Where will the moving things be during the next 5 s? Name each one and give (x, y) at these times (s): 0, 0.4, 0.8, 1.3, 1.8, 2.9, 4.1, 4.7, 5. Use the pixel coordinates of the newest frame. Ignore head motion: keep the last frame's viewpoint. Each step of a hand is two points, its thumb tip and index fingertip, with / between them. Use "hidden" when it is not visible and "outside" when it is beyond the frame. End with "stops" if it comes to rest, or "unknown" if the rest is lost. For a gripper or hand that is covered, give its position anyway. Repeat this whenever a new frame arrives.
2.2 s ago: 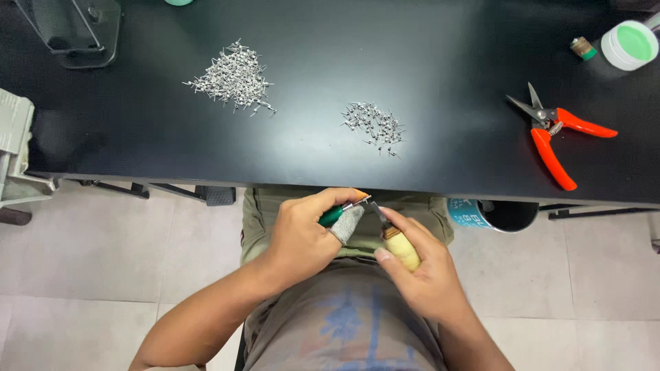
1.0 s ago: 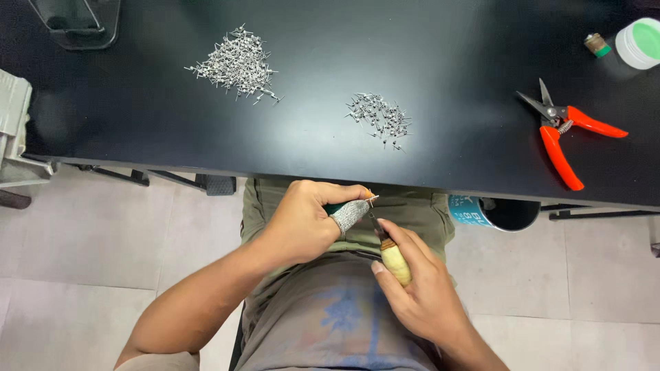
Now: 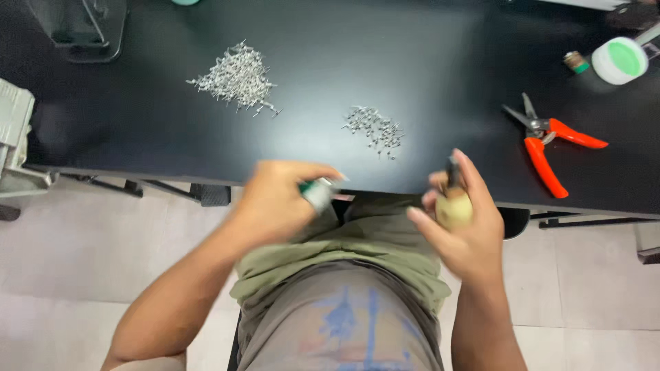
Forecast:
scraper knife with pale yellow handle: (453, 203) (403, 152) (454, 128) (440, 220) (398, 253) (393, 251) (396, 258) stops
green-handled pin holder: (308, 189) (248, 127) (350, 206) (374, 234) (339, 219) hidden (332, 217) stops
left hand: (321, 187)/(337, 176) (262, 126)/(269, 95) (371, 200)/(383, 185) (376, 222)/(401, 218) (363, 217)/(375, 199) (343, 220)/(370, 198) (352, 218)/(369, 202) (342, 227)/(369, 209) (353, 223)/(369, 208)
right hand: (415, 210)/(445, 165) (392, 165)/(397, 143) (414, 135)/(431, 115) (399, 219)/(416, 202) (372, 261)/(388, 221) (378, 254)/(381, 218) (380, 265)/(381, 226) stops

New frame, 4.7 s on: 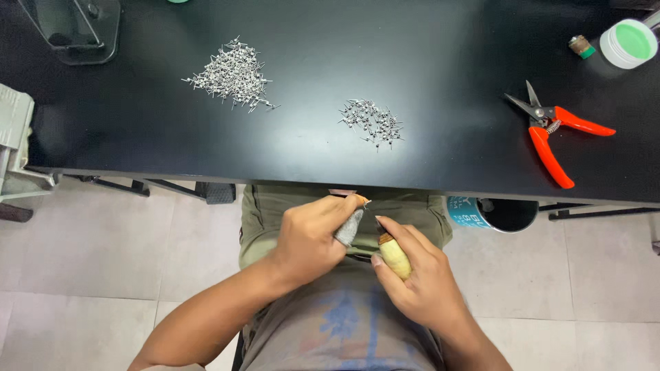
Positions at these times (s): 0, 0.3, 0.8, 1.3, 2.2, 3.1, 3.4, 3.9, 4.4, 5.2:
scraper knife with pale yellow handle: (392, 253) (392, 252) (392, 251) (398, 248) (388, 252) (388, 286) (386, 282) (381, 285) (449, 138) (441, 110)
green-handled pin holder: (328, 215) (328, 217) (329, 220) hidden hidden (327, 294) (328, 286) (323, 283) (228, 116) (305, 152)
left hand: (337, 221)/(364, 203) (350, 217)/(365, 202) (353, 217)/(366, 201) (331, 231)/(361, 204) (351, 214)/(353, 206) (323, 300)/(326, 303) (323, 301)/(329, 294) (311, 296)/(319, 290) (229, 108)/(228, 96) (325, 145)/(326, 119)
right hand: (377, 258)/(379, 220) (378, 259)/(378, 221) (377, 259)/(377, 221) (382, 257)/(380, 219) (385, 257)/(379, 219) (382, 289)/(365, 283) (383, 294)/(366, 276) (386, 282)/(373, 264) (426, 151)/(439, 118) (415, 124)/(422, 100)

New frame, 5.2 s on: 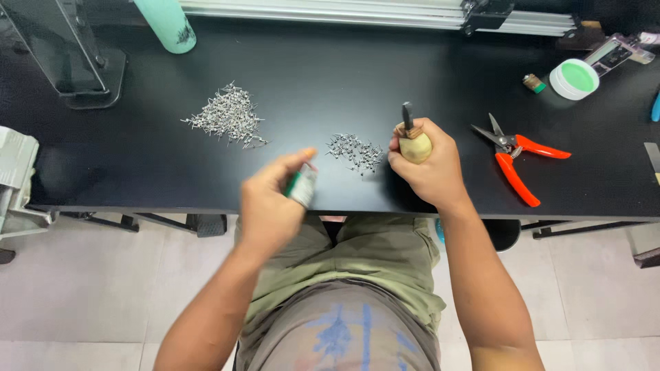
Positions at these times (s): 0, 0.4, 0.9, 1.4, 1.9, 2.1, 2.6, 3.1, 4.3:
scraper knife with pale yellow handle: (414, 142) (431, 214) (414, 245) (380, 273) (377, 273) (377, 271) (376, 269) (376, 275) (381, 270)
green-handled pin holder: (294, 183) (343, 244) (350, 258) (321, 243) (322, 244) hidden hidden hidden (323, 248)
left hand: (312, 176)/(312, 153) (362, 240)/(372, 224) (349, 268)/(374, 246) (348, 237)/(352, 224) (349, 238)/(355, 224) (324, 251)/(348, 219) (336, 225)/(339, 219) (321, 251)/(346, 226) (325, 250)/(347, 224)
right hand: (392, 155)/(396, 134) (391, 220)/(410, 199) (376, 250)/(391, 234) (358, 281)/(365, 243) (362, 278)/(363, 243) stops

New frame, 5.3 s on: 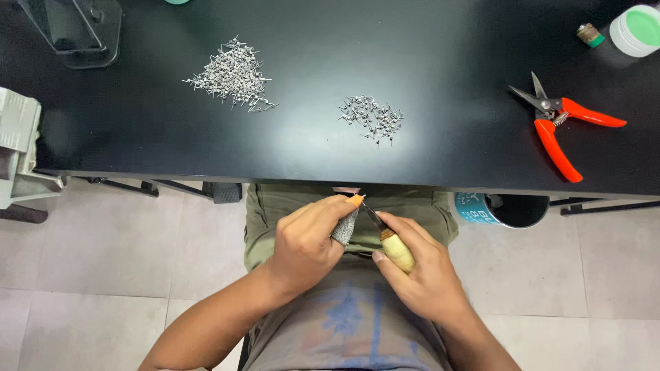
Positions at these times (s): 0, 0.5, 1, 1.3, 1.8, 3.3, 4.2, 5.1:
scraper knife with pale yellow handle: (395, 246) (395, 248) (392, 252) (398, 254) (396, 251) (396, 252) (398, 249) (413, 243)
left hand: (322, 232)/(355, 202) (355, 205)/(361, 209) (357, 196)/(358, 201) (352, 210)/(353, 217) (360, 219)/(368, 205) (345, 221)/(364, 210) (365, 217)/(357, 195) (342, 241)/(348, 234)
right hand: (377, 254)/(377, 215) (376, 255)/(373, 219) (384, 258)/(387, 213) (382, 260)/(382, 221) (378, 257)/(378, 219) (381, 259)/(381, 218) (384, 255)/(381, 216) (408, 252)/(395, 228)

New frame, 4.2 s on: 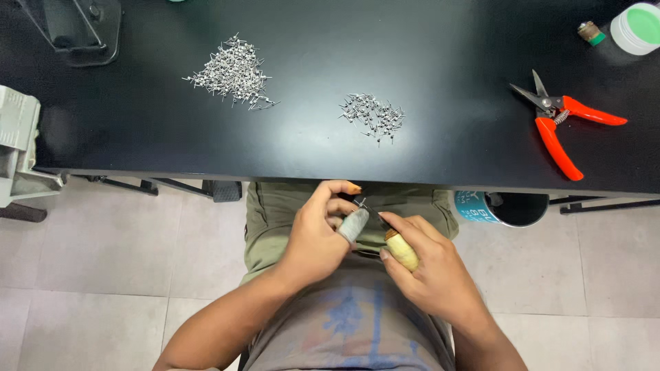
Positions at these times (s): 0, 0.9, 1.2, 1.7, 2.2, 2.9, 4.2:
scraper knife with pale yellow handle: (399, 247) (414, 241) (410, 280) (403, 281) (399, 281) (480, 171) (470, 164)
left hand: (366, 215)/(358, 193) (344, 239)/(350, 232) (334, 297)/(336, 297) (339, 298)/(337, 298) (334, 294)/(336, 294) (317, 222)/(296, 190) (369, 211)/(393, 189)
right hand: (385, 253)/(382, 214) (409, 250)/(397, 226) (412, 287)/(389, 273) (394, 285)/(378, 272) (402, 288)/(385, 268) (453, 164)/(475, 131) (429, 176)/(445, 152)

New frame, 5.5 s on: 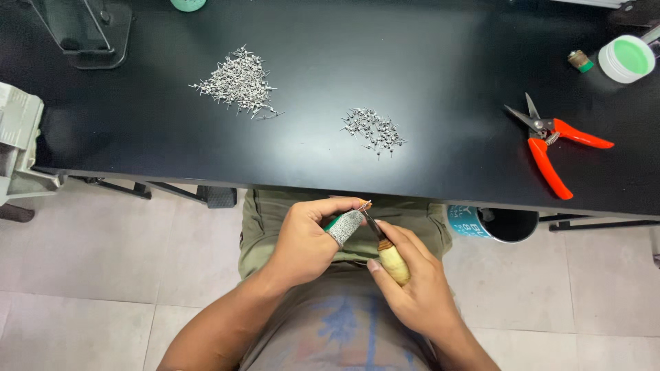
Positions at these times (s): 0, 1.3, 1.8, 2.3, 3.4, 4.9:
scraper knife with pale yellow handle: (391, 258) (390, 261) (387, 261) (385, 276) (450, 156) (391, 252)
green-handled pin holder: (333, 223) hidden (330, 220) (327, 221) (345, 208) (333, 220)
small metal pin: (366, 205) (367, 209) (366, 209) (363, 212) (290, 74) (290, 74)
left hand: (361, 218)/(369, 206) (345, 222)/(364, 208) (348, 224)/(365, 209) (343, 224)/(364, 212) (366, 202)/(377, 189) (362, 216)/(369, 200)
right hand: (373, 262)/(376, 223) (374, 265)/(378, 226) (372, 267)/(373, 228) (369, 289)/(364, 251) (409, 157)/(423, 142) (373, 255)/(377, 219)

